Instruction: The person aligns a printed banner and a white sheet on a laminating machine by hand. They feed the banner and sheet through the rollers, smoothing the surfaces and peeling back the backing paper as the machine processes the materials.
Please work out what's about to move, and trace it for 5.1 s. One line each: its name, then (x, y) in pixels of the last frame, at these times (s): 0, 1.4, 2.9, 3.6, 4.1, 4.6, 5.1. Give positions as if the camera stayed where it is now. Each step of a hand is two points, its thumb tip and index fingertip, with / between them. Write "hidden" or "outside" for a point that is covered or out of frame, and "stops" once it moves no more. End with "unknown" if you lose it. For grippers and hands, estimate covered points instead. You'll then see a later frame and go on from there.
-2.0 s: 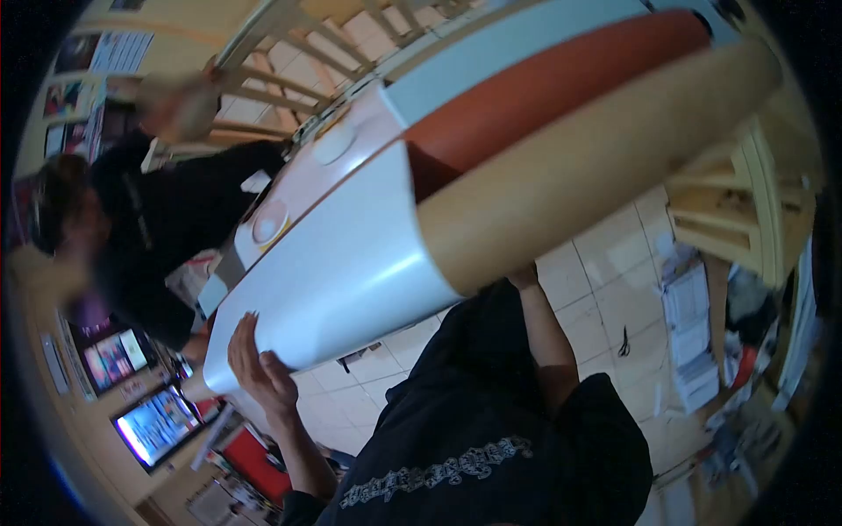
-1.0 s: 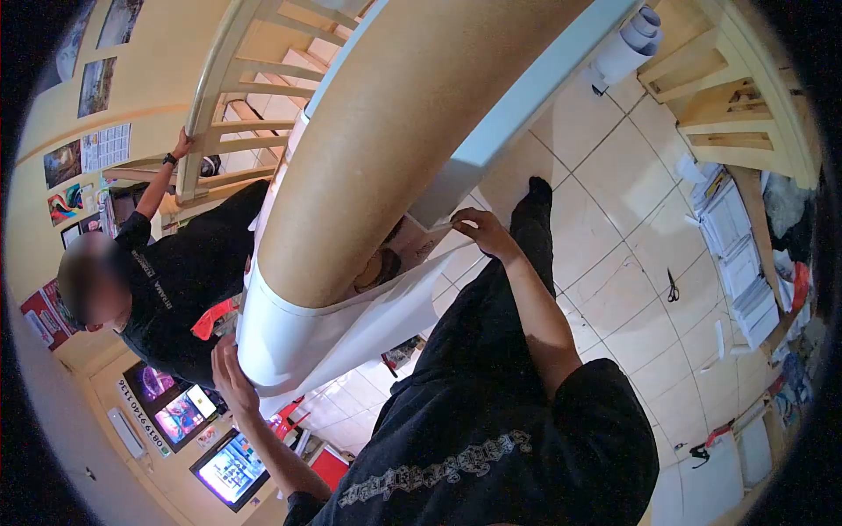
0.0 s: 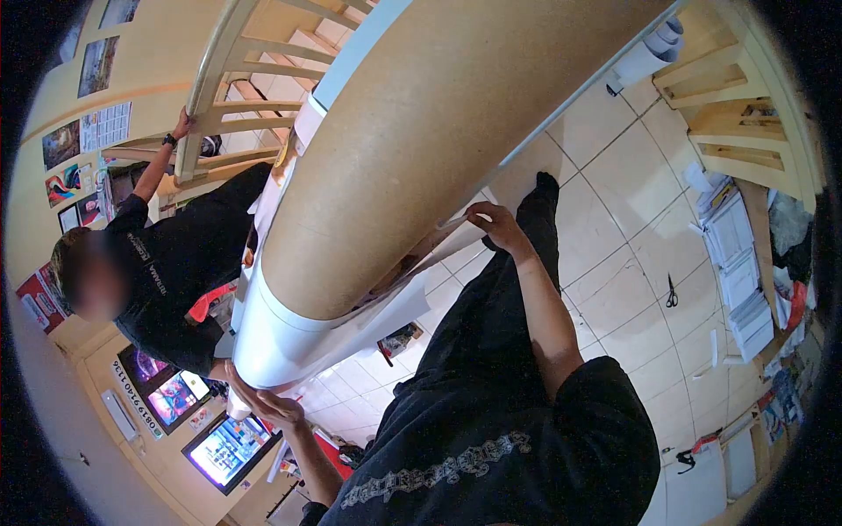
white glossy sheet: (289, 346) (284, 334) (329, 288) (281, 331) (292, 340) (288, 339) (281, 340)
printed drink banner: (428, 252) (284, 177) (310, 185) (279, 179) (395, 246) (404, 248) (411, 258)
left hand: (257, 392)/(229, 365) (231, 373)/(230, 342) (231, 371)/(229, 345) (237, 384)/(227, 352) (242, 389)/(227, 359) stops
right hand: (467, 219)/(465, 215) (476, 211)/(473, 214) (484, 210)/(485, 204) stops

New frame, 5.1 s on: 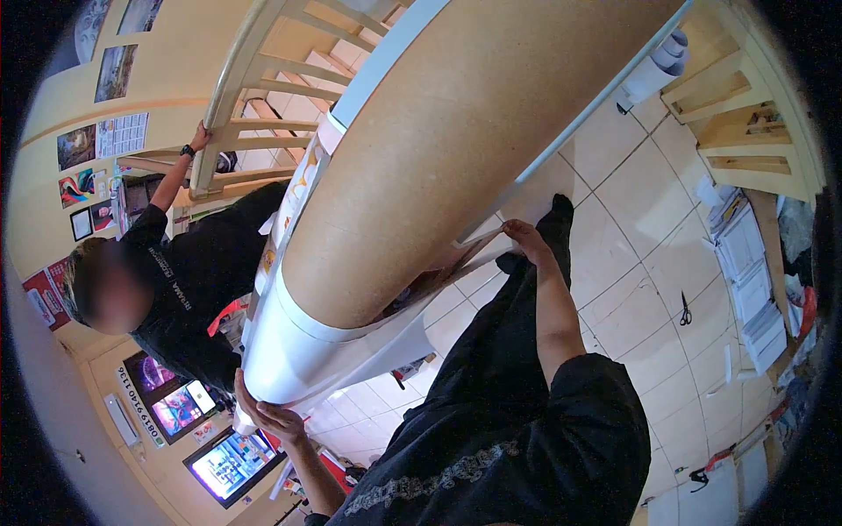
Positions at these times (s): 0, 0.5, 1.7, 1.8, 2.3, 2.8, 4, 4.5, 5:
white glossy sheet: (297, 358) (297, 359) (297, 322) (297, 321) (329, 311) (280, 333) (225, 357) (228, 363) (241, 360)
printed drink banner: (428, 280) (440, 285) (301, 211) (298, 216) (293, 223) stops
left hand: (254, 406)/(238, 374) (256, 405)/(237, 374) (266, 405)/(242, 388) (270, 404)/(241, 390) (289, 407)/(259, 390) (341, 396)/(294, 390) (232, 406)/(214, 385) (231, 388)/(226, 375) (243, 406)/(234, 389)
right hand: (502, 227)/(499, 228) (513, 231)/(508, 224) (463, 265)/(462, 246) (470, 261)/(464, 235) (528, 219)/(517, 190) (296, 343)/(296, 315) (246, 367)/(241, 327) (250, 393)/(238, 355) (304, 409)/(265, 377)

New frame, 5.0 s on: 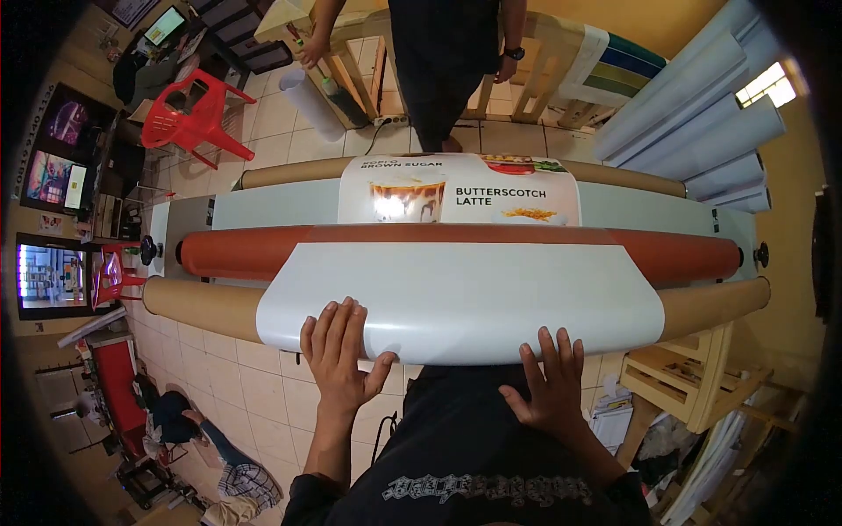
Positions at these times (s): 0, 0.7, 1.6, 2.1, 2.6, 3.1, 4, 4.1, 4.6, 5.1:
white glossy sheet: (458, 300) (452, 303) (465, 306) (468, 311) (467, 313) (478, 313) (469, 312) (466, 312) (458, 309) (451, 309)
left hand: (386, 349)/(359, 310) (333, 307)/(321, 282) (331, 313)/(319, 288) (330, 331)/(314, 297) (330, 343)/(307, 308) (417, 366)/(426, 270) (417, 363)/(413, 302) (415, 363)/(411, 307) (424, 367)/(408, 320) (409, 374)/(398, 335)
right hand: (503, 388)/(524, 345) (596, 305)/(605, 275) (594, 323)/(607, 292) (592, 338)/(610, 301) (587, 351)/(612, 314) (593, 354)/(585, 262) (581, 358)/(587, 302) (580, 357)/(589, 304) (576, 354)/(590, 318) (584, 366)/(594, 335)

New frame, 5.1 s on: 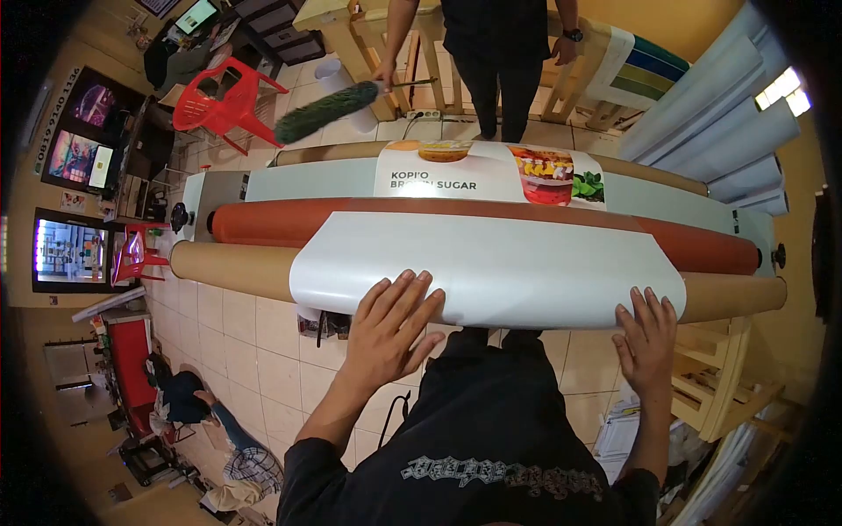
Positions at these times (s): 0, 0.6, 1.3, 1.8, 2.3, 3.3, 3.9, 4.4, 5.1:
left hand: (442, 333)/(436, 289) (428, 314)/(425, 221) (428, 326)/(422, 234) (433, 328)/(419, 252) (433, 324)/(413, 261) (400, 255)/(392, 240) (416, 276)/(402, 247) (412, 299)/(393, 262) (413, 320)/(389, 283)
right hand: (611, 340)/(622, 305) (622, 326)/(607, 231) (608, 346)/(592, 247) (601, 328)/(596, 262) (598, 321)/(598, 272) (608, 267)/(612, 258) (594, 285)/(605, 257) (589, 309)/(611, 271) (589, 328)/(613, 288)

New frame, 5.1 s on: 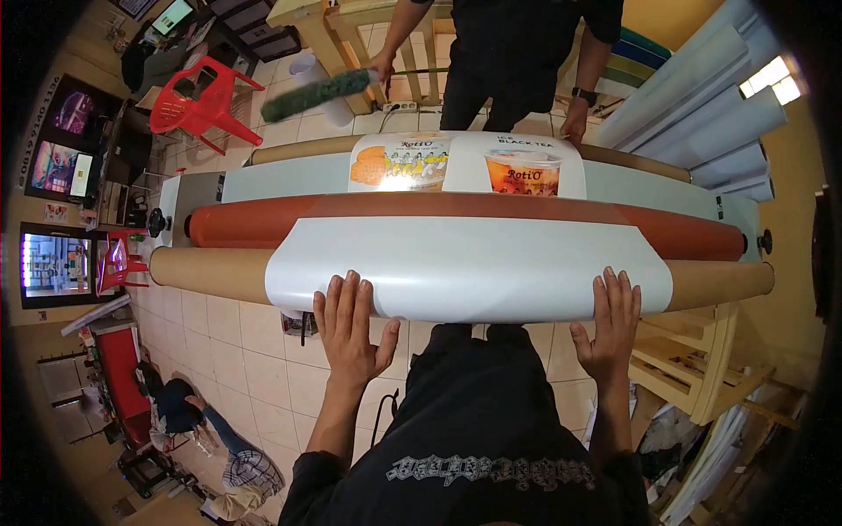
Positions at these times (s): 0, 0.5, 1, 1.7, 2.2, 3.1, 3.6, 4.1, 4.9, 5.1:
left hand: (390, 319)/(363, 282) (356, 255)/(343, 241) (372, 253)/(361, 233) (369, 258)/(361, 241) (367, 260)/(359, 242) (364, 276)/(355, 249) (365, 286)/(349, 254) (365, 298)/(345, 261) (367, 322)/(342, 286) (367, 326)/(341, 291)
right hand: (572, 321)/(595, 279) (599, 264)/(608, 277) (591, 260)/(600, 239) (592, 270)/(600, 246) (590, 276)/(602, 251) (588, 293)/(605, 258) (584, 306)/(608, 266) (581, 320)/(607, 279) (580, 339)/(605, 302) (578, 343)/(603, 307)

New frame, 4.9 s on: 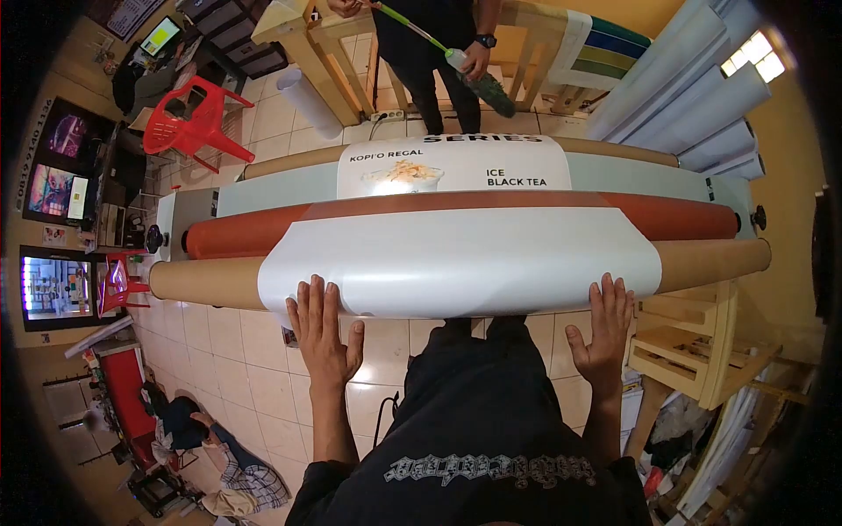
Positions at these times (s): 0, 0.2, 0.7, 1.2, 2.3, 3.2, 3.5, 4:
white glossy sheet: (460, 262) (458, 263) (458, 269) (464, 266) (546, 285) (547, 266) (524, 271) (449, 267)
left hand: (356, 319)/(330, 284) (357, 323)/(330, 289) (373, 278)/(363, 249) (464, 267)/(431, 252) (454, 293)/(433, 247) (453, 310)/(423, 262) (444, 327)/(420, 283) (386, 279)/(383, 262)
right hand: (570, 324)/(592, 285) (569, 329)/(591, 291) (603, 274)/(606, 262) (532, 262)/(548, 230) (539, 315)/(561, 269) (557, 325)/(567, 281) (551, 347)/(560, 301) (554, 317)/(569, 284)

